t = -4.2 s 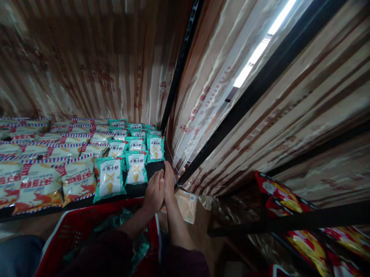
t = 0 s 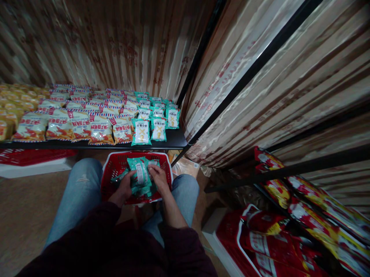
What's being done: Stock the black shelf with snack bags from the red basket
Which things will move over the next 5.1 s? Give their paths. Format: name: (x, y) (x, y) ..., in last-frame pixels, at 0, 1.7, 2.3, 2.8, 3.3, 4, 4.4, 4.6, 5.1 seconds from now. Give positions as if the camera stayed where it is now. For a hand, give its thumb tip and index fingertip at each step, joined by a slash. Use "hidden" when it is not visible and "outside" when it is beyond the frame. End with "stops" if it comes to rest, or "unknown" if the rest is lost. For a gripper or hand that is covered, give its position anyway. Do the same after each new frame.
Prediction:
teal and white snack bag: (139, 174) (150, 167) (161, 163) (168, 157) (176, 148) (180, 135) (181, 129) (181, 128) (179, 125)
left hand: (138, 170)/(141, 171) (144, 169)/(147, 167) (157, 167)/(155, 164) (166, 160)/(163, 158) (171, 152)/(168, 149) (173, 139)/(171, 136) (176, 135)/(173, 129) (178, 136)/(174, 129) (180, 135)/(178, 130)
right hand: (150, 168)/(148, 166) (148, 173)/(152, 167) (166, 165)/(165, 160) (174, 159)/(171, 155) (180, 151)/(178, 149) (185, 141)/(187, 137) (186, 135)/(188, 132) (186, 134)/(188, 131) (183, 131)/(186, 128)

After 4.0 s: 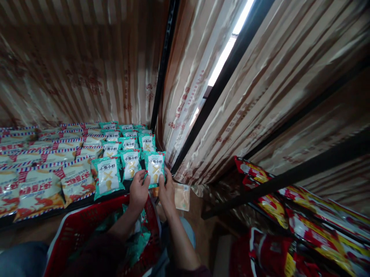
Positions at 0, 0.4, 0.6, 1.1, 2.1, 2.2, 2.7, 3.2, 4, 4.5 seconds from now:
teal and white snack bag: (156, 168) (156, 160) (156, 159) (153, 154) (149, 149) (148, 151) (149, 151) stops
left hand: (148, 175)/(146, 171) (151, 170)/(147, 162) (153, 170)/(149, 161) (156, 167)/(153, 160) (156, 164)/(152, 157) stops
right hand: (163, 175)/(164, 168) (163, 166)/(165, 160) (162, 165)/(165, 159) (160, 160)/(162, 155) (154, 159)/(158, 153) (154, 159)/(158, 153) (155, 158)/(158, 152) (155, 154)/(158, 148) (154, 151)/(157, 145) (156, 158)/(159, 151)

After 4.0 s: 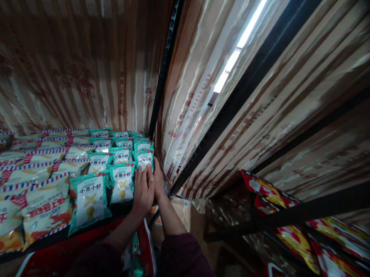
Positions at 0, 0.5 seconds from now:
right hand: (150, 165)/(154, 157) (153, 173)/(156, 164)

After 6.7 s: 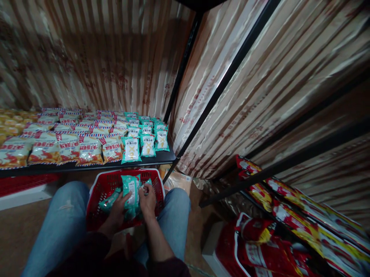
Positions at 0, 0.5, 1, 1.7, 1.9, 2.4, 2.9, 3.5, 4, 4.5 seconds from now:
teal and white snack bag: (131, 192) (138, 191) (149, 183) (156, 175) (157, 173) (161, 169) (163, 161) (166, 150) (166, 146) (166, 144)
left hand: (132, 192)/(132, 188) (135, 192)/(138, 189) (142, 191)/(143, 184) (151, 183)/(147, 173) (152, 182)/(148, 172) (155, 177)/(152, 168) (157, 170)/(155, 162) (162, 158)/(159, 150) (166, 154)/(161, 147) (169, 148)/(161, 141)
right hand: (142, 189)/(143, 186) (147, 186)/(144, 187) (149, 187)/(150, 180) (161, 178)/(161, 174) (163, 177)/(163, 173) (166, 174)/(166, 171) (168, 167)/(169, 164) (171, 155)/(171, 152) (172, 151)/(171, 149) (171, 151)/(171, 148)

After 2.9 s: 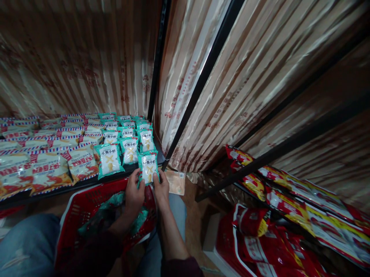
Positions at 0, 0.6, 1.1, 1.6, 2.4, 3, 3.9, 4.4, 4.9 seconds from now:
teal and white snack bag: (146, 140) (146, 140) (146, 140) (146, 140) (146, 140) (146, 140) (148, 136) (150, 133) (152, 132)
teal and white snack bag: (149, 167) (151, 152) (151, 148) (151, 145) (153, 144) (153, 142) stops
left hand: (143, 180)/(139, 169) (147, 163)/(143, 154) (151, 158)/(146, 149) (155, 150)/(145, 142) (152, 146)/(146, 140) (154, 143)/(148, 139) unknown
right hand: (155, 173)/(156, 168) (158, 158)/(158, 154) (158, 152)/(158, 150) (158, 152)/(158, 149) (157, 147)/(161, 143) (157, 145)/(160, 139) (154, 144)/(162, 138) stops

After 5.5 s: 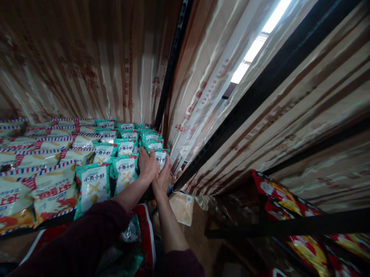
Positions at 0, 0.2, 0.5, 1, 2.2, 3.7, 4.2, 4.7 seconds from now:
teal and white snack bag: (160, 161) (158, 162) (158, 164) (157, 167) stops
teal and white snack bag: (125, 173) (125, 173) (125, 173) (125, 173) (131, 172) (134, 171) (134, 171) (137, 172)
left hand: (153, 151)/(147, 147) (155, 164)/(148, 157) (156, 168)/(148, 160) (156, 185)/(151, 169) unknown
right hand: (160, 164)/(168, 156) (159, 165)/(168, 157) (160, 168)/(168, 158) (158, 172)/(169, 161) (134, 180)/(140, 165) (134, 176)/(138, 163) (130, 177)/(138, 163) (153, 170)/(165, 158)

